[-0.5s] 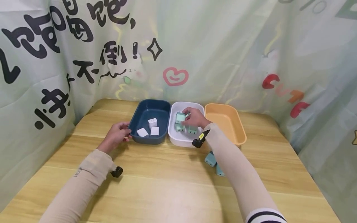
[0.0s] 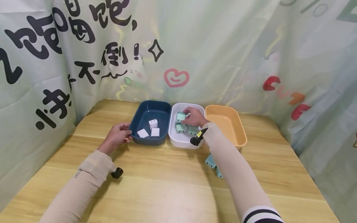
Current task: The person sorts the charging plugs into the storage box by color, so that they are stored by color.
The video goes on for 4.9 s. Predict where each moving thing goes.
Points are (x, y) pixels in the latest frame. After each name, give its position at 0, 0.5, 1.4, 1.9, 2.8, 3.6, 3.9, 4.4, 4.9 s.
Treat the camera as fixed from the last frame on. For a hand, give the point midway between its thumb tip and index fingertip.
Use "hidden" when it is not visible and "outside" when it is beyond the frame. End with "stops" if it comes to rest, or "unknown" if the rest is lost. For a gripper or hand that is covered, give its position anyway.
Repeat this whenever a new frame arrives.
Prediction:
right hand: (185, 117) (184, 117) (190, 117) (204, 131) (231, 155) (231, 158) (231, 157) (230, 158) (233, 159)

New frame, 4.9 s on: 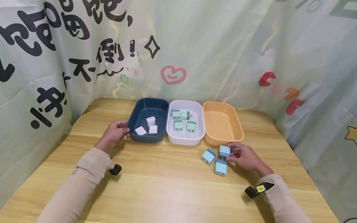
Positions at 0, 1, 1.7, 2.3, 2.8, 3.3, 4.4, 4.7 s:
blue charging plug: (224, 152) (228, 148) (226, 139) (224, 129) (223, 125) (221, 120) (217, 119) (216, 118)
right hand: (231, 154) (234, 152) (232, 142) (231, 132) (230, 127) (227, 123) (223, 120) (222, 120)

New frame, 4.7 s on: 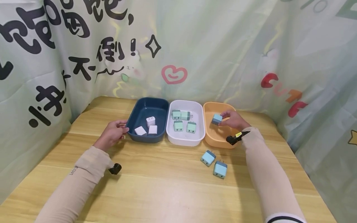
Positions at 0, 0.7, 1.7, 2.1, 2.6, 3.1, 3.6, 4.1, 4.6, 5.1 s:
blue charging plug: (220, 170) (220, 170) (220, 170) (220, 170) (220, 170) (222, 169) (226, 162) (228, 154) (229, 140) (228, 130)
right hand: (223, 121) (226, 122) (231, 147) (230, 161) (225, 170) (226, 172) (230, 163) (231, 156) (233, 142) (233, 132)

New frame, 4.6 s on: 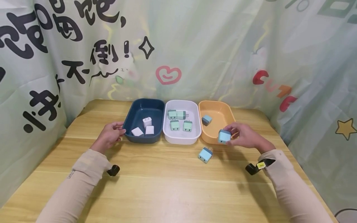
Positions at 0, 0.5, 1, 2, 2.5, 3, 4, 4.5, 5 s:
blue charging plug: (224, 136) (223, 127) (221, 122) (220, 121) (219, 121) (218, 125) stops
right hand: (229, 138) (228, 128) (226, 124) (224, 122) (224, 122) (224, 122) (225, 140) (215, 155) (208, 158)

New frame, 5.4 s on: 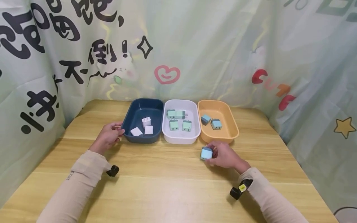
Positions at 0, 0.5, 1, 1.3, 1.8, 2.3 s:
blue charging plug: (206, 153) (212, 142) (215, 129) (213, 125) (211, 122) (209, 123)
right hand: (210, 156) (216, 145) (219, 131) (217, 126) (215, 124) (213, 124)

